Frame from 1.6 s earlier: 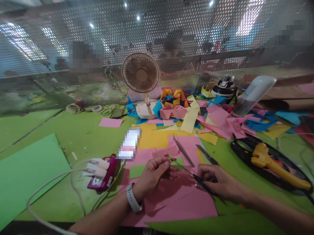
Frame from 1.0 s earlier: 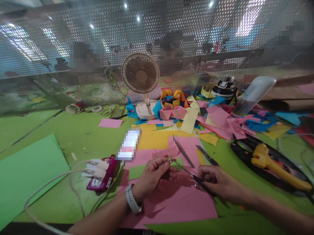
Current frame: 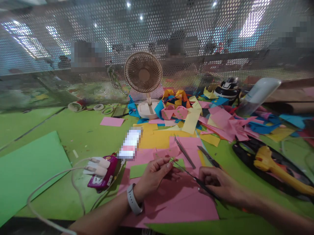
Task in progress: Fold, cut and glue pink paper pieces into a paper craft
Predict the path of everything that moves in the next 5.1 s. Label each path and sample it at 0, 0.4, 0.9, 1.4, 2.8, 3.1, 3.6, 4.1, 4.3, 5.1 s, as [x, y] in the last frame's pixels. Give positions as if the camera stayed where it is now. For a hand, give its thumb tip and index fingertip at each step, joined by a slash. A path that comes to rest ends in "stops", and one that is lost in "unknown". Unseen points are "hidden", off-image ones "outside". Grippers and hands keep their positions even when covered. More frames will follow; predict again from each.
right hand: [195, 189]/[204, 188] [195, 190]/[204, 189] [196, 181]/[205, 183] [197, 183]/[205, 186] [194, 186]/[203, 187] [195, 183]/[204, 186] [194, 188]/[204, 188] [194, 185]/[203, 187] [195, 182]/[204, 185] [195, 187]/[202, 188]

